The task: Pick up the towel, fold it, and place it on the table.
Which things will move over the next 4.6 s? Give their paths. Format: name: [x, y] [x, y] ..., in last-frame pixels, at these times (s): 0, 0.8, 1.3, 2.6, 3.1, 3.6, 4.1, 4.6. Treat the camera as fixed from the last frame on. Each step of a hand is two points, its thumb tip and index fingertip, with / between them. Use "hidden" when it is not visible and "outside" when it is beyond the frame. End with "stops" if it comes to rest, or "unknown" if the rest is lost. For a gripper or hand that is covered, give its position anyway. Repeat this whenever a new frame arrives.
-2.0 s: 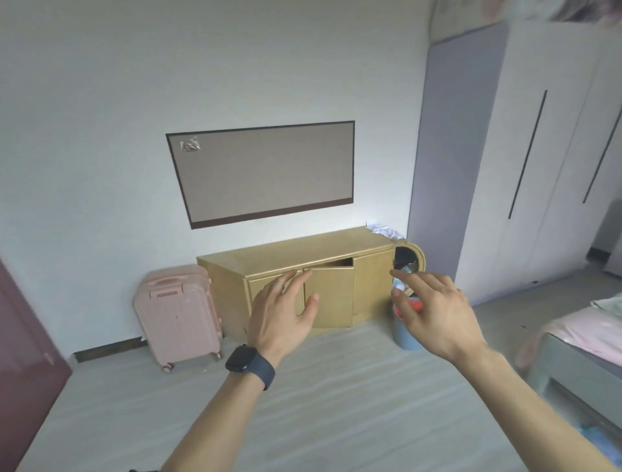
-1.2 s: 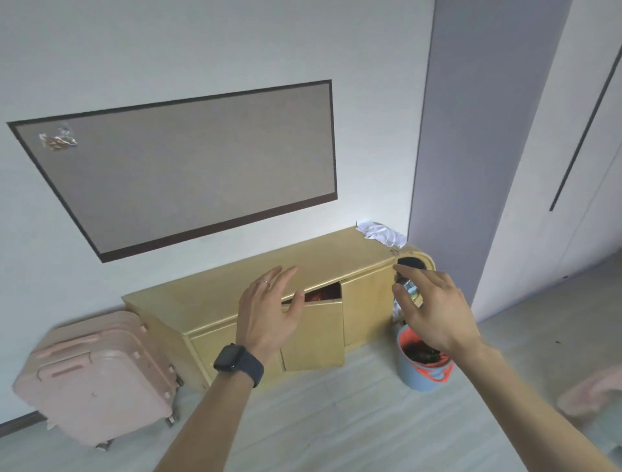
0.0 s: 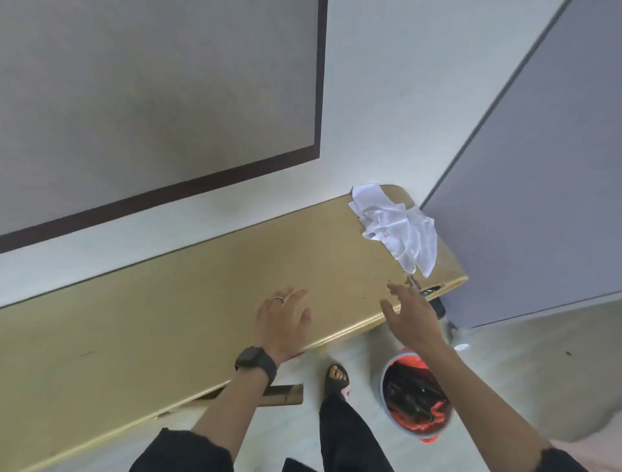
white towel: [382, 213] [370, 230] [300, 271] [215, 250] [244, 347] [245, 343] stops
left hand: [306, 307]/[304, 288] [303, 298]/[299, 275] [288, 251]/[290, 239] [135, 268]/[140, 269] [200, 424]/[204, 410] [187, 344]/[190, 344] [187, 335]/[191, 333] [189, 333]/[194, 332]
right hand: [383, 303]/[389, 289] [365, 273]/[362, 273] [309, 240]/[302, 242] [262, 230]/[259, 230] [309, 361]/[304, 362] [277, 305]/[279, 304] [279, 301]/[276, 300] [277, 298]/[275, 298]

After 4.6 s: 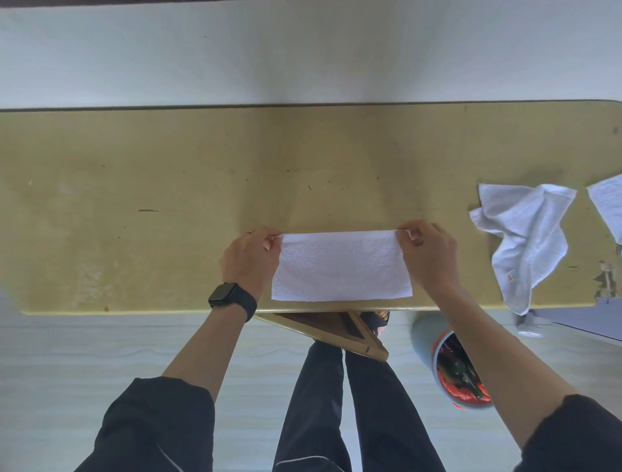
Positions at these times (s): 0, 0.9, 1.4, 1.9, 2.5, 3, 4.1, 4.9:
white towel: [341, 266] [327, 218] [330, 224] [333, 253] [333, 222] [332, 218] [330, 215] [340, 227]
left hand: [276, 235]/[280, 234] [298, 271]/[299, 259] [313, 312]/[312, 273] [301, 313]/[315, 304] [307, 201]/[306, 208] [304, 191]/[300, 199] [324, 225]/[314, 191] [316, 213]/[306, 211]
right hand: [404, 232]/[400, 230] [337, 204]/[337, 187] [357, 316]/[361, 270] [374, 307]/[363, 301] [366, 195]/[363, 201] [362, 187]/[364, 199] [343, 220]/[355, 189] [358, 212]/[359, 209]

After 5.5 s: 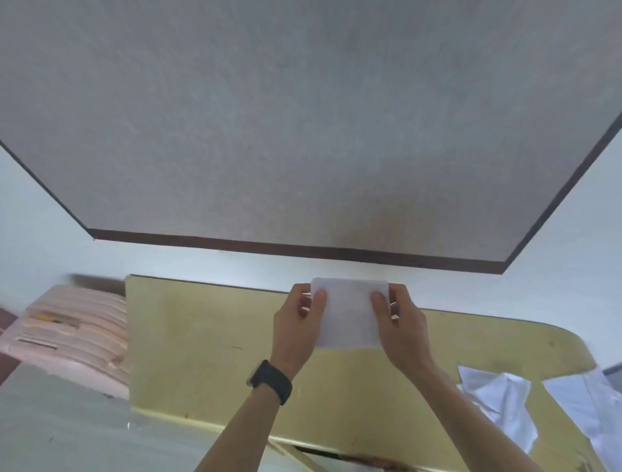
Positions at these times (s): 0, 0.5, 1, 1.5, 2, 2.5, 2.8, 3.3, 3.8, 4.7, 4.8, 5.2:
white towel: [349, 312] outside hidden hidden hidden hidden hidden hidden hidden hidden hidden hidden
left hand: [320, 291]/[321, 298] outside/[154, 471] unknown
right hand: [376, 294]/[377, 301] [251, 409]/[262, 417] unknown

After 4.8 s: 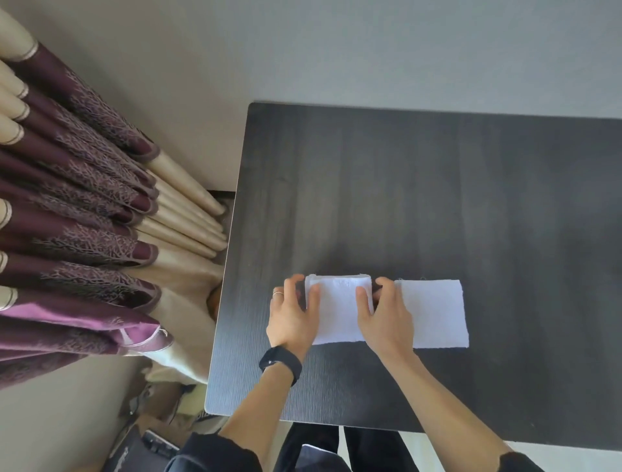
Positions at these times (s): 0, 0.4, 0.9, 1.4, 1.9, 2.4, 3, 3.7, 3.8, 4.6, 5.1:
white towel: [338, 308] [336, 306] [343, 309] [358, 328] hidden hidden hidden hidden hidden hidden hidden
left hand: [314, 286]/[305, 280] [323, 302]/[315, 270] [327, 302]/[319, 271] [491, 301]/[504, 261] unknown
right hand: [365, 288]/[375, 285] [354, 299]/[360, 273] [356, 300]/[363, 274] [601, 358]/[600, 331] unknown

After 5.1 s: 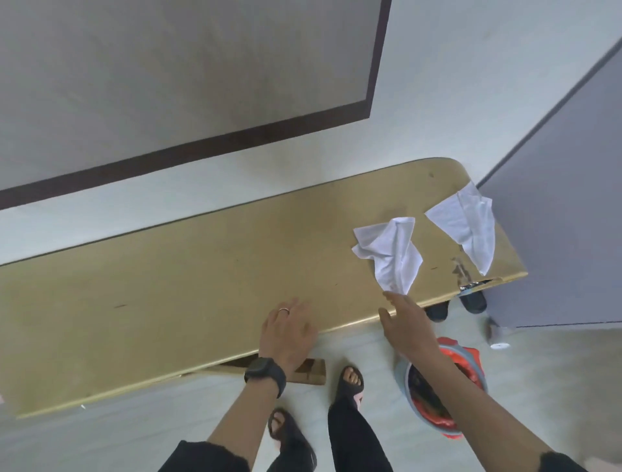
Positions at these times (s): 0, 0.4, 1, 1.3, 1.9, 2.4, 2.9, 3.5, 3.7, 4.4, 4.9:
white towel: [391, 252] [384, 252] [323, 303] [288, 302] [260, 211] [272, 271] [276, 290] [281, 283] stops
left hand: [309, 321]/[309, 301] [308, 320]/[301, 293] [313, 308]/[306, 305] [245, 285]/[238, 289] [188, 210]/[189, 206] [229, 323]/[231, 320] [233, 322]/[238, 320] [228, 275]/[231, 271] [228, 275]/[230, 273] [228, 274]/[227, 275] [256, 291]/[252, 271]
right hand: [382, 310]/[385, 294] [385, 304]/[385, 302] [342, 301]/[342, 307] [335, 292]/[333, 288] [313, 193]/[310, 192] [331, 295]/[329, 295] [324, 295]/[325, 297] [312, 246]/[311, 244] [310, 245]/[309, 245] [313, 247]/[315, 250] [294, 284]/[301, 275]

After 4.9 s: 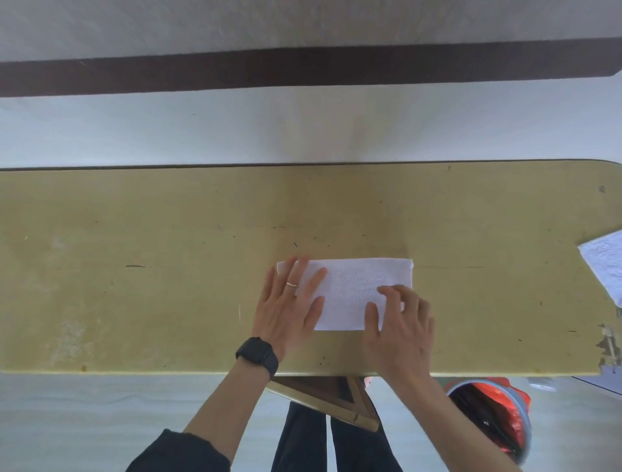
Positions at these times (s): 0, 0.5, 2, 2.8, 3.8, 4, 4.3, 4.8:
white towel: [348, 293] [327, 283] [320, 281] [323, 274] [333, 272] [334, 272] [336, 278] [264, 300]
left hand: [316, 297]/[315, 268] [298, 318]/[295, 301] [293, 263]/[294, 272] [299, 243]/[290, 265] [314, 274]/[297, 248] [317, 265]/[297, 256] [317, 271]/[311, 265] [202, 289]/[201, 285]
right hand: [374, 307]/[383, 292] [346, 261]/[350, 249] [346, 265]/[344, 272] [354, 250]/[360, 257] [356, 268]/[380, 245] [350, 267]/[374, 256] [351, 276]/[357, 271] [333, 254]/[332, 270]

